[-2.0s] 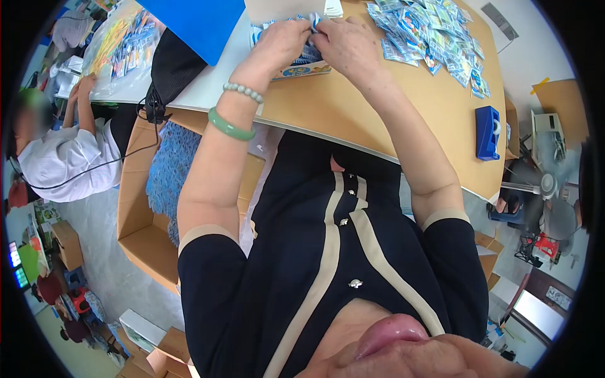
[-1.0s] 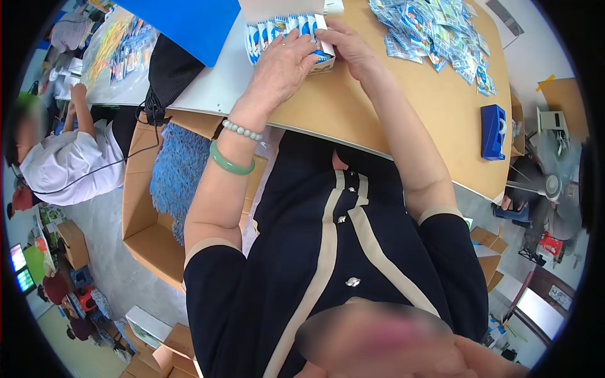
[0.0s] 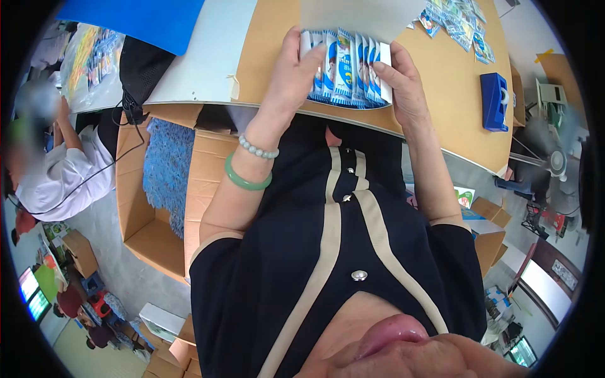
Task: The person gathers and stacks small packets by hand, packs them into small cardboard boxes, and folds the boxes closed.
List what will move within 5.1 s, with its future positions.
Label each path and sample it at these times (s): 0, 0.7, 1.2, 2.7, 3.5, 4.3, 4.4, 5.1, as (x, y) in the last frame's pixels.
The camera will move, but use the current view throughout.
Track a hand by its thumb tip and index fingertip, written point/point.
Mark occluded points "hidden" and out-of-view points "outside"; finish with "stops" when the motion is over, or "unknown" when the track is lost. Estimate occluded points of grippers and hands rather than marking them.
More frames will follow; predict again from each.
white and blue printed cardboard box: (346, 68) (347, 70) (347, 72) (343, 55) (340, 55) (343, 60) (344, 60) (351, 50)
left hand: (324, 42)/(313, 27) (323, 43)/(323, 27) (314, 61)/(331, 40) (330, 73)/(349, 54) (329, 82)/(343, 45) (330, 72)/(338, 49) (330, 74)/(341, 51) (357, 84)/(368, 42)
right hand: (377, 64)/(378, 44) (373, 58)/(368, 35) (374, 62)/(362, 45) (376, 79)/(364, 57) (359, 84)/(357, 53) (364, 79)/(355, 58) (366, 84)/(356, 60) (366, 82)/(359, 62)

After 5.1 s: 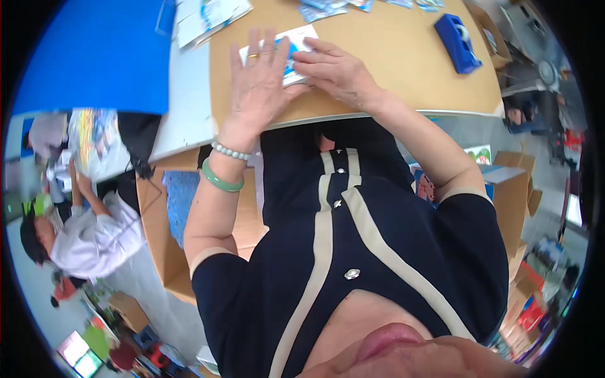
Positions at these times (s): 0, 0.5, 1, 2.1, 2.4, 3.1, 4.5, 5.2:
white and blue printed cardboard box: (282, 59) (285, 55) (284, 53) (284, 56) (284, 56) (282, 53) (279, 51) (284, 89)
blue tape dispenser: (458, 43) (458, 43) (458, 44) (438, 50) stops
strip of clear tape: hidden hidden hidden (461, 54) (461, 58) (460, 78) (311, 62) hidden
left hand: (300, 85)/(288, 46) (296, 67)/(285, 36) (300, 65)/(290, 40) (301, 65)/(291, 40) (301, 65)/(292, 39) (297, 69)/(282, 47) (301, 68)/(298, 61) (270, 101)/(257, 82)
right hand: (310, 79)/(293, 65) (360, 51)/(355, 30) (472, 55)/(471, 56) (468, 61)/(466, 65) (473, 66)/(467, 65) (465, 73)/(464, 76) (311, 69)/(314, 71) (293, 115)/(282, 73)

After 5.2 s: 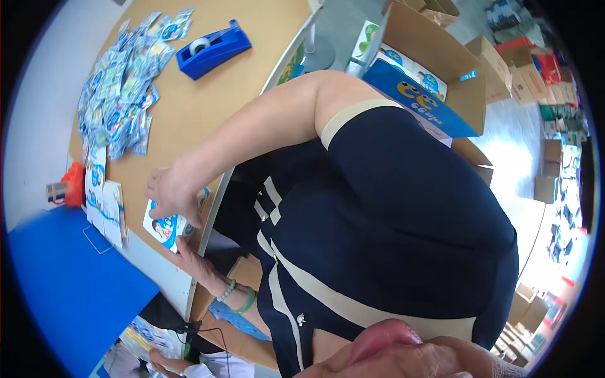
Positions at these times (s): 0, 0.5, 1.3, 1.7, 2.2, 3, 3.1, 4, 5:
white and blue printed cardboard box: (174, 217) (250, 122) (432, 42) (399, 45) (396, 48) hidden hidden hidden hidden
blue tape dispenser: (214, 51) (214, 51) (214, 51) (214, 51) (214, 51) (212, 35) (219, 24) (232, 16) (232, 16)
white and blue printed cardboard box: (103, 201) (103, 201) (103, 201) (103, 201) (103, 201) (103, 201) (103, 201) (88, 239) (147, 184)
left hand: (176, 235)/(163, 229) (218, 177)/(193, 146) (222, 136)/(216, 130) (221, 135)/(216, 129) (213, 146)/(208, 139) (145, 231)/(132, 229) (132, 224)/(112, 222) (77, 275)/(77, 269) (148, 248)/(134, 248)
right hand: (192, 227)/(162, 212) (294, 132)/(252, 113) (433, 54)/(435, 35) (409, 55)/(406, 39) (404, 39)/(410, 34) (201, 45)/(176, 23) (205, 33)/(185, 10) (168, 119)/(158, 114) (151, 138)/(150, 144)

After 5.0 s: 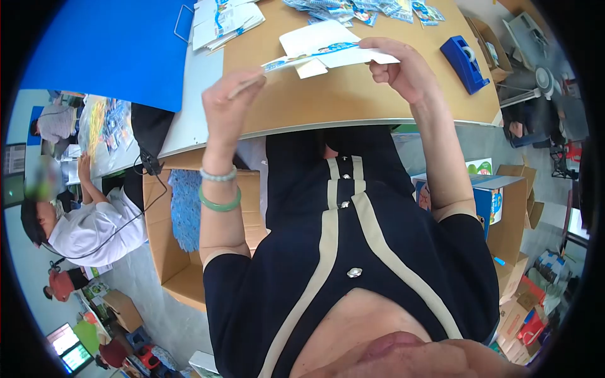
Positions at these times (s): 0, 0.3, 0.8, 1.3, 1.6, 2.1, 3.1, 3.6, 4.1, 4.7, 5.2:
white and blue printed cardboard box: (320, 53) (292, 59) (296, 79) (311, 92) (301, 81) (296, 103) (297, 22) (284, 68) (288, 64) (303, 70) (309, 78)
left hand: (262, 81)/(254, 65) (211, 36)/(210, 32) (258, 46)/(256, 37) (291, 45)/(280, 22) (295, 49)/(282, 12) (267, 81)/(253, 82) (252, 85)/(242, 81) (261, 97)/(243, 84) (293, 88)/(295, 73) (308, 102)/(308, 95) (282, 58)/(278, 45)
right hand: (381, 48)/(367, 45) (365, 34)/(353, 22) (341, 73)/(328, 37) (371, 104)/(360, 66) (360, 132)/(346, 90) (325, 107)/(316, 88) (334, 47)/(330, 39) (320, 67)/(324, 69) (321, 82)/(318, 64) (324, 57)/(326, 35) (327, 56)/(313, 32)

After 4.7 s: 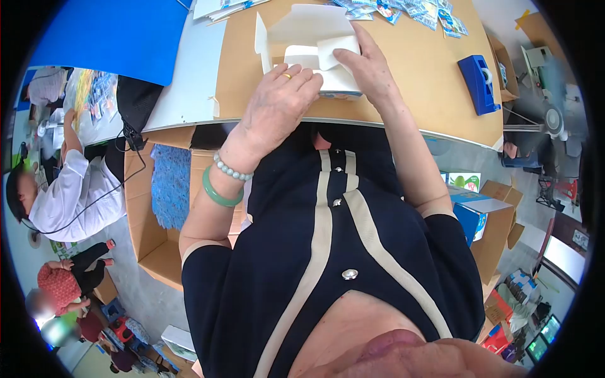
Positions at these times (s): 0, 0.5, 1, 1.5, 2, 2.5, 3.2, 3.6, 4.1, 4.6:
white and blue printed cardboard box: (312, 59) (317, 67) (315, 71) (322, 72) (216, 66) (183, 76) (188, 32) stops
stack of blue and white packets: hidden hidden hidden hidden hidden hidden (365, 27) (332, 70) (326, 61) (337, 73)
left hand: (315, 98)/(317, 91) (292, 42)/(290, 27) (292, 45)/(290, 33) (281, 45)/(289, 44) (251, 108)/(260, 98) (212, 90)/(207, 80) (222, 57)/(222, 49) (317, 42)/(323, 45) (330, 46)/(315, 35) (338, 57)/(324, 42)
right hand: (340, 49)/(345, 25) (343, 50)/(334, 20) (327, 61)/(324, 34) (375, 60)/(373, 65) (275, 54)/(264, 27) (312, 29)/outside (384, 42)/(377, 26) (355, 86)/(351, 65) (335, 85)/(341, 57) (364, 64)/(366, 51)

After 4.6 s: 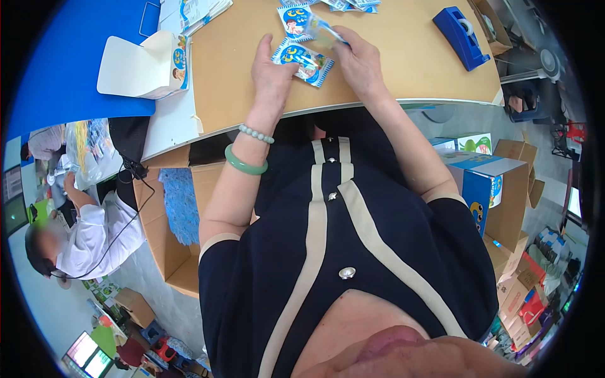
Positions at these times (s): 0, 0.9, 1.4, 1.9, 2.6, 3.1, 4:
stack of blue and white packets: (302, 62) (265, 74) (267, 74) (271, 73) (267, 63) (265, 63) hidden
small blue and white packet: (296, 21) (265, 66) hidden hidden hidden hidden hidden
small blue and white packet: hidden hidden (345, 2) (314, 20) (269, 60) (266, 60) hidden
left hand: (297, 46)/(282, 35) (255, 61)/(246, 53) (262, 63)/(249, 54) (266, 65)/(243, 52) (264, 52)/(254, 49) (264, 52)/(254, 47) unknown
right hand: (326, 45)/(325, 32) (300, 28)/(306, 21) outside (334, 25)/(335, 19) (318, 33)/(322, 14) (338, 4)/(339, 1) (358, 8)/(353, 2)

